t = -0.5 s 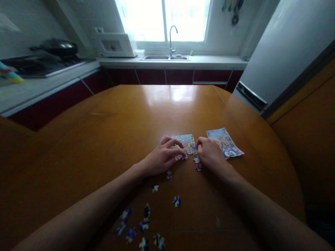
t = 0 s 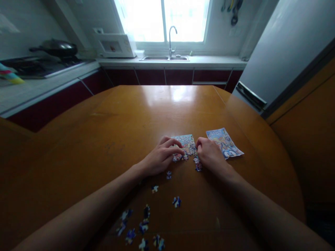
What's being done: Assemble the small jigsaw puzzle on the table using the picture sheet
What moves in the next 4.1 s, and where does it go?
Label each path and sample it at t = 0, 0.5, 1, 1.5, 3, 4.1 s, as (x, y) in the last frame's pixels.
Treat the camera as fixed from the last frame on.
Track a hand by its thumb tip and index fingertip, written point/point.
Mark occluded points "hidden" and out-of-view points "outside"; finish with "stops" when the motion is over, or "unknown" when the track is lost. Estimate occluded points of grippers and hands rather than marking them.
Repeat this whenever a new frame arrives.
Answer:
left hand: (176, 154)/(185, 156) (178, 157)/(187, 160) (177, 156)/(186, 156) (165, 141)/(172, 141) (160, 138)/(164, 136) (161, 138)/(164, 136)
right hand: (200, 145)/(196, 150) (200, 145)/(197, 150) (200, 145)/(197, 150) (201, 146)/(197, 150) (202, 147)/(198, 151) (182, 201)/(182, 201)

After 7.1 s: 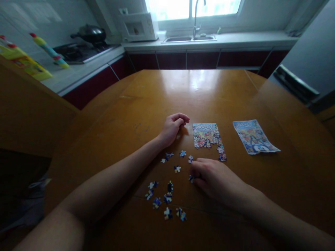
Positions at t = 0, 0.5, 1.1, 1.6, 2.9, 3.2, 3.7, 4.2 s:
dark blue and white puzzle piece: (192, 178) (192, 178) (192, 174) (192, 170) (189, 179) stops
left hand: (184, 123)/(188, 121) (184, 123)/(188, 121) (184, 123)/(188, 121) (184, 123)/(188, 121) (184, 121)/(187, 122) (185, 123)/(188, 122) (185, 124)/(190, 123) (191, 128)/(198, 131)
right hand: (199, 181)/(197, 181) (200, 180)/(195, 181) (199, 175)/(193, 180) (198, 173)/(193, 175) (194, 177)/(189, 181) (194, 182)/(193, 185) (184, 214)/(183, 214) (199, 177)/(195, 183)

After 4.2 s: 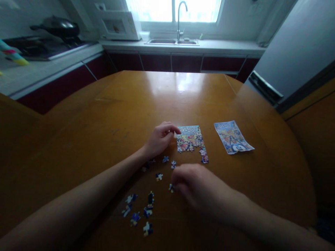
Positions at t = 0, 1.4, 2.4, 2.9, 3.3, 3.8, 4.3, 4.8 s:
left hand: (174, 133)/(180, 135) (183, 149)/(195, 151) (185, 151)/(195, 151) (184, 150)/(195, 150) (184, 147)/(191, 146) (181, 137)/(186, 135) (171, 126)/(174, 125) (172, 126)/(174, 125)
right hand: (181, 185)/(177, 192) (197, 147)/(198, 147) (198, 146)/(202, 147) (196, 146)/(202, 146) (199, 140)/(203, 144) (201, 135)/(205, 141) (207, 133)/(203, 135) (206, 135)/(201, 136)

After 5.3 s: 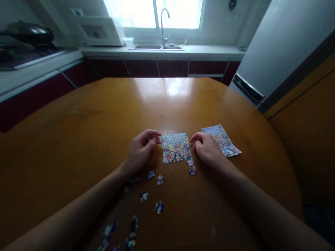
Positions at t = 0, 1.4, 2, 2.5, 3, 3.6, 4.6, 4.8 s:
left hand: (158, 139)/(160, 137) (165, 145)/(170, 141) (167, 149)/(171, 146) (167, 146)/(170, 141) (166, 145)/(169, 140) (162, 140)/(163, 138) (148, 136)/(150, 133) (148, 137)/(150, 134)
right hand: (196, 142)/(190, 144) (181, 152)/(175, 146) (178, 158)/(173, 151) (185, 148)/(178, 144) (187, 145)/(179, 144) (171, 170)/(161, 171) (179, 156)/(171, 156) (170, 166)/(164, 167)

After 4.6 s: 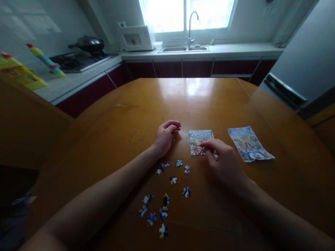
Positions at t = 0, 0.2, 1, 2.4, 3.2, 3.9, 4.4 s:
right hand: (207, 149)/(199, 148) (199, 156)/(193, 156) (151, 227)/(158, 216) (171, 187)/(165, 192) (184, 172)/(180, 174) (189, 168)/(183, 167) (186, 173)/(180, 172)

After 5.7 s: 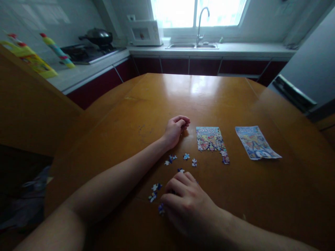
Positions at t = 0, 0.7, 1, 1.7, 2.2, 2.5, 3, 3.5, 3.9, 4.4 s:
right hand: (166, 206)/(164, 208) (202, 152)/(197, 153) (203, 151)/(198, 152) (204, 152)/(198, 152) (203, 154)/(196, 155) (201, 156)/(196, 159) (198, 186)/(198, 184) (198, 185)/(198, 184) (196, 185)/(196, 185) (193, 187)/(196, 184)

